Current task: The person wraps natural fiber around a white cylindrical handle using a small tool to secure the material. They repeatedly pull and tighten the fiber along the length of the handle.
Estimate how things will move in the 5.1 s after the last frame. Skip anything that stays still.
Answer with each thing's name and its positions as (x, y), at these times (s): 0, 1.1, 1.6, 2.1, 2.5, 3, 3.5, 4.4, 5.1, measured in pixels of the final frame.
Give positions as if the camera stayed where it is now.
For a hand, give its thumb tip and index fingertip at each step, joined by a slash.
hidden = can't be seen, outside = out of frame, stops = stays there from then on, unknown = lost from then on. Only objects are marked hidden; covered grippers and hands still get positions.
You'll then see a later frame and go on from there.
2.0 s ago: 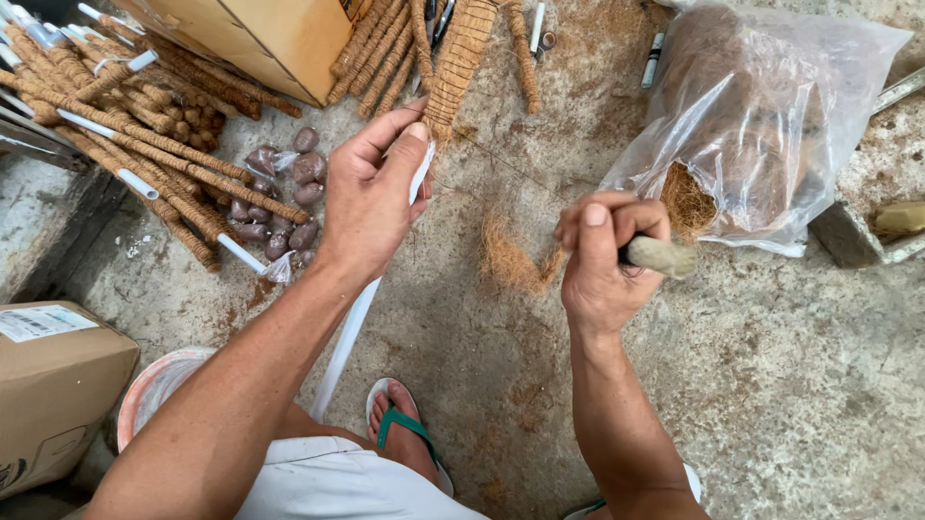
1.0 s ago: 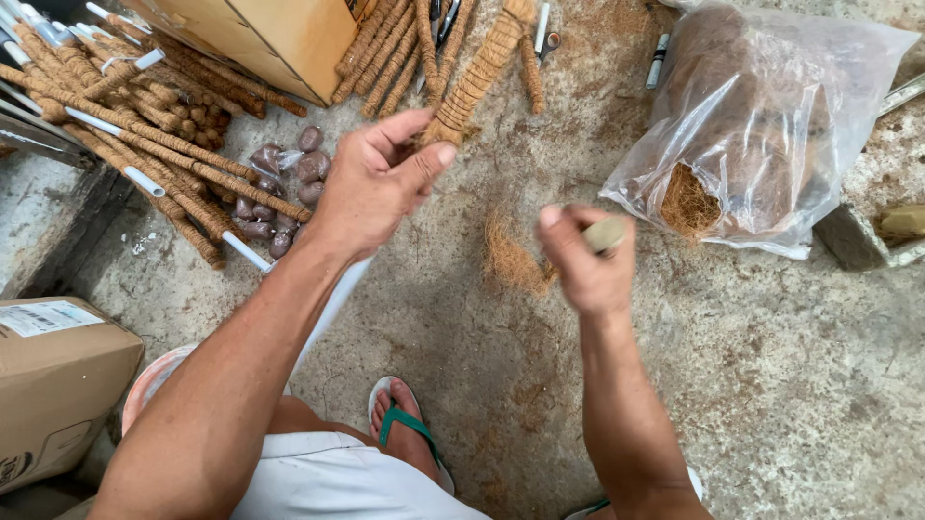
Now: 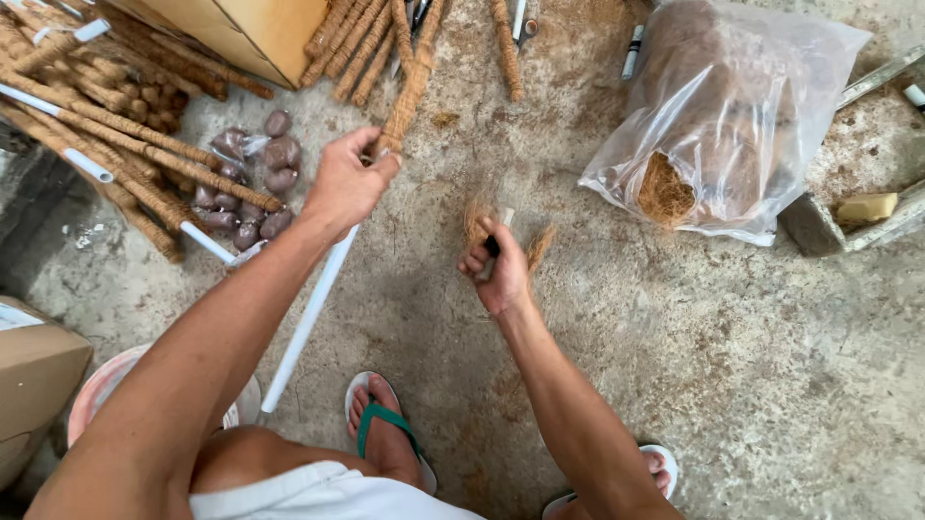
white pipe partly wrapped in coir: (361, 195) (377, 273) stops
small spool of black thread: (493, 243) (461, 291) stops
tuft of brown coir fiber: (477, 224) (506, 193) (497, 185) (501, 185) (513, 190) (501, 193) (490, 203) (489, 182) (481, 171)
left hand: (397, 161)/(395, 145) (419, 218)/(398, 188) (534, 198)/(540, 191) (526, 200)/(532, 196) (498, 172)/(484, 116) (526, 204)/(534, 200) (539, 202)/(547, 186) (513, 182)/(523, 180) (500, 161)/(507, 155)
right hand: (489, 221)/(479, 224) (534, 219)/(533, 218) (550, 205)/(553, 189) (535, 221)/(578, 177) (548, 219)/(559, 200) (541, 222)/(572, 173) (556, 207)/(560, 193) (522, 228)/(550, 188) (517, 231)/(560, 194)

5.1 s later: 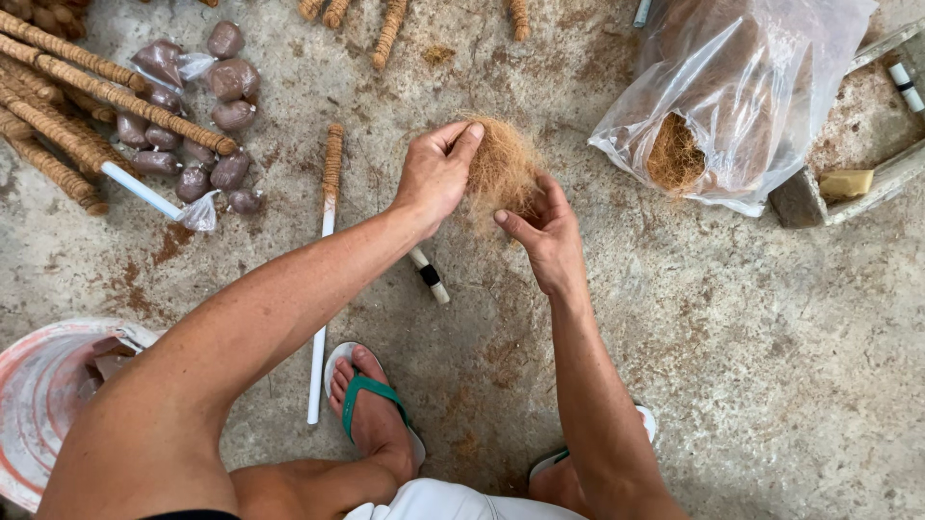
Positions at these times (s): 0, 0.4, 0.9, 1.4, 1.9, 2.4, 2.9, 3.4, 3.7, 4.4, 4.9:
white pipe partly wrapped in coir: (325, 263) (325, 263) (325, 263) (325, 263) (320, 272) (296, 294) (304, 297) (319, 286) (317, 284) (318, 281) (327, 278)
tuft of brown coir fiber: (499, 170) (503, 224) (518, 208) (512, 223) (524, 220) (374, 320) (369, 303) (398, 280) (396, 313) (367, 276) (372, 268)
left hand: (479, 129)/(483, 119) (520, 183)/(526, 177) (531, 194)/(533, 162) (522, 185)/(524, 177) (350, 179)/(337, 163) (322, 260)/(295, 241) (342, 252)/(326, 230) (352, 243)/(367, 227) (342, 237)/(357, 224) (356, 241)/(361, 228) (366, 235)/(375, 232)
right hand: (496, 215)/(538, 169) (518, 198)/(521, 172) (531, 198)/(540, 172) (530, 193)/(534, 176) (546, 186)/(554, 166) (361, 292)/(357, 274) (356, 271)/(371, 230) (387, 246)/(382, 238) (371, 287)/(365, 276) (369, 238)/(371, 228) (380, 236)/(379, 228)

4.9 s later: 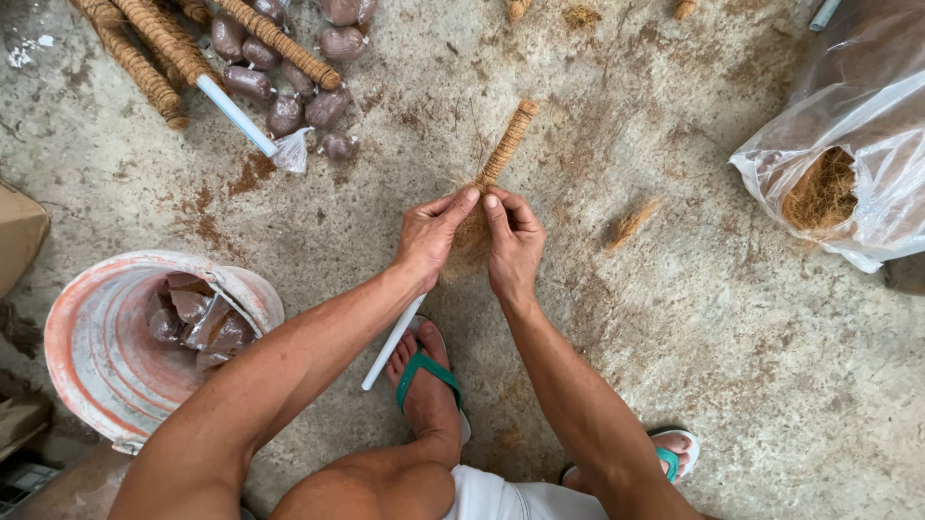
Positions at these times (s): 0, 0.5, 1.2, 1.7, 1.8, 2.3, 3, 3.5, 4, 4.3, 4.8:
white pipe partly wrapped in coir: (449, 246) (449, 247) (449, 248) (453, 248) (452, 248) (452, 247) (469, 243) (483, 245) (488, 242) (482, 242) (475, 236)
tuft of brown coir fiber: (470, 234) (472, 237) (473, 229) (475, 234) (474, 234) (475, 230) (488, 232) (496, 216) stops
left hand: (473, 198)/(476, 194) (473, 196)/(479, 194) (475, 187)/(470, 213) (481, 187)/(469, 217) (478, 187)/(469, 216) (476, 188)/(474, 216) (492, 198)/(491, 224) (465, 203)/(462, 179) (484, 192)/(497, 201) (499, 209)/(494, 208) (504, 210)/(498, 201)
right hand: (489, 202)/(487, 192) (489, 204)/(494, 196) (481, 219)/(490, 206) (494, 214)/(503, 213) (490, 216)/(497, 215) (489, 218)/(495, 200) (510, 206)/(502, 195) (533, 198)/(519, 193) (534, 200)/(523, 190) (529, 204)/(514, 189) (530, 199)/(518, 182)

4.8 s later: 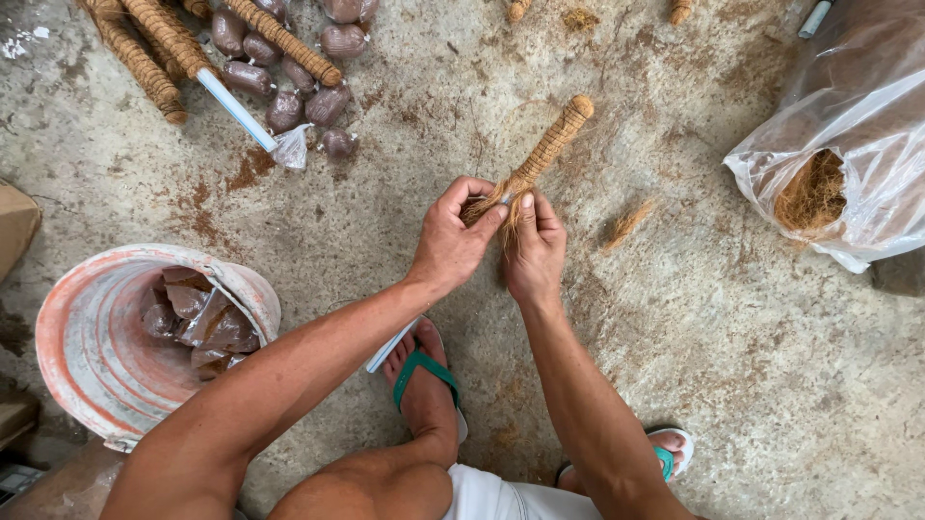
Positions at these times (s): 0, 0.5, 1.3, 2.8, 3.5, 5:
left hand: (505, 209)/(498, 199) (501, 205)/(505, 185) (499, 221)/(516, 193) (514, 209)/(505, 166) (515, 202)/(500, 197) (505, 195)/(516, 200)
right hand: (530, 198)/(518, 181) (518, 205)/(527, 190) (521, 204)/(530, 192) (534, 201)/(539, 204) (532, 204)/(534, 204) (539, 211)/(575, 190)

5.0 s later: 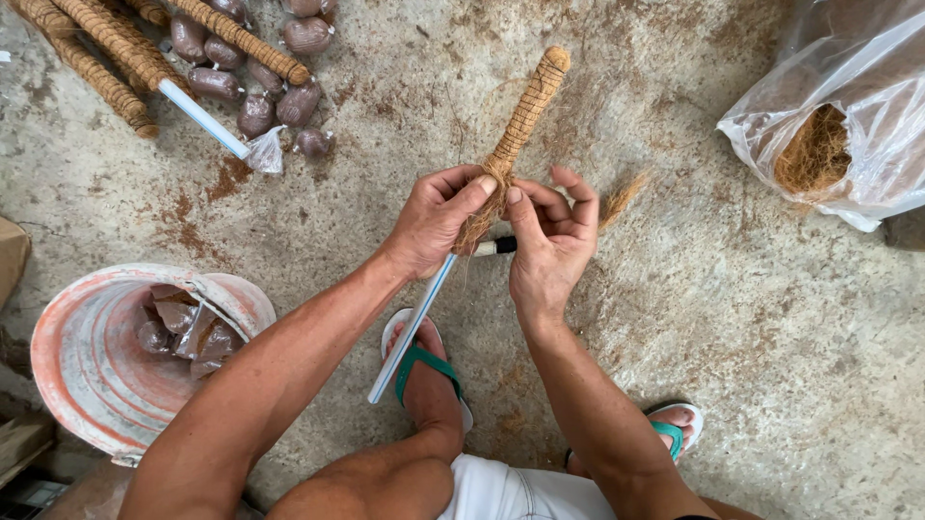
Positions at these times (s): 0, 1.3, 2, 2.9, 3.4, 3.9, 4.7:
tuft of brown coir fiber: (481, 212) (492, 207) (488, 206) (496, 209) (493, 221) (490, 252) (496, 244)
left hand: (484, 184)/(497, 188) (487, 179)/(494, 204) (489, 188)/(496, 198) (489, 196)/(504, 191) (495, 206)/(505, 211) (508, 236)/(520, 235) (509, 229)/(499, 233)
right hand: (519, 197)/(555, 173) (522, 201)/(523, 192) (512, 206)/(508, 193) (530, 206)/(521, 184) (511, 216)/(511, 206) (519, 249)/(511, 244) (520, 241)/(518, 237)

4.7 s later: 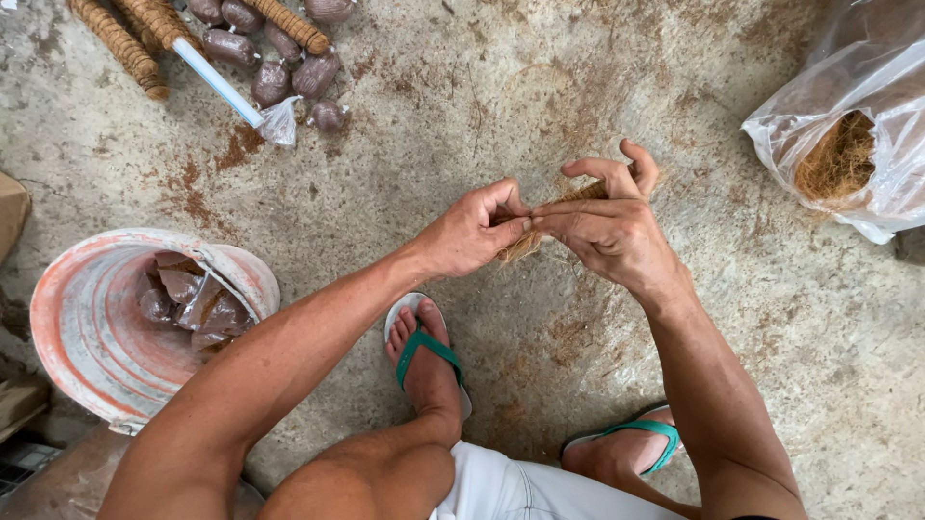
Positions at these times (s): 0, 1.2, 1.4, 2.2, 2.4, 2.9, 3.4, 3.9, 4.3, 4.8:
white pipe partly wrapped in coir: (506, 228) (513, 226) (511, 226) (509, 223) (512, 222) (476, 235) (445, 244) (449, 233) (499, 238) (627, 236)
small spool of black thread: (537, 234) (537, 234) (537, 234) (537, 234) (537, 234) (537, 234) (537, 234) (515, 243) (789, 300) hidden
tuft of brown coir fiber: (516, 237) (510, 223) (514, 222) (513, 223) (513, 221) (502, 211) (479, 205) (485, 193) (550, 180) (714, 174)
left hand: (530, 222)/(519, 226) (531, 239)/(514, 231) (525, 225)/(513, 232) (532, 214)/(519, 221) (538, 214)/(527, 219) (514, 208)/(504, 219) (492, 186)/(487, 193) (493, 162)/(485, 171) (552, 152)/(548, 159) (733, 144)/(704, 169)
right hand: (542, 235)/(540, 231) (533, 229)/(530, 201) (533, 223)/(532, 192) (545, 229)/(537, 223) (548, 227)/(541, 222) (518, 223)/(525, 190) (583, 191)/(589, 175) (490, 244)/(488, 221) (682, 243)/(689, 254) outside

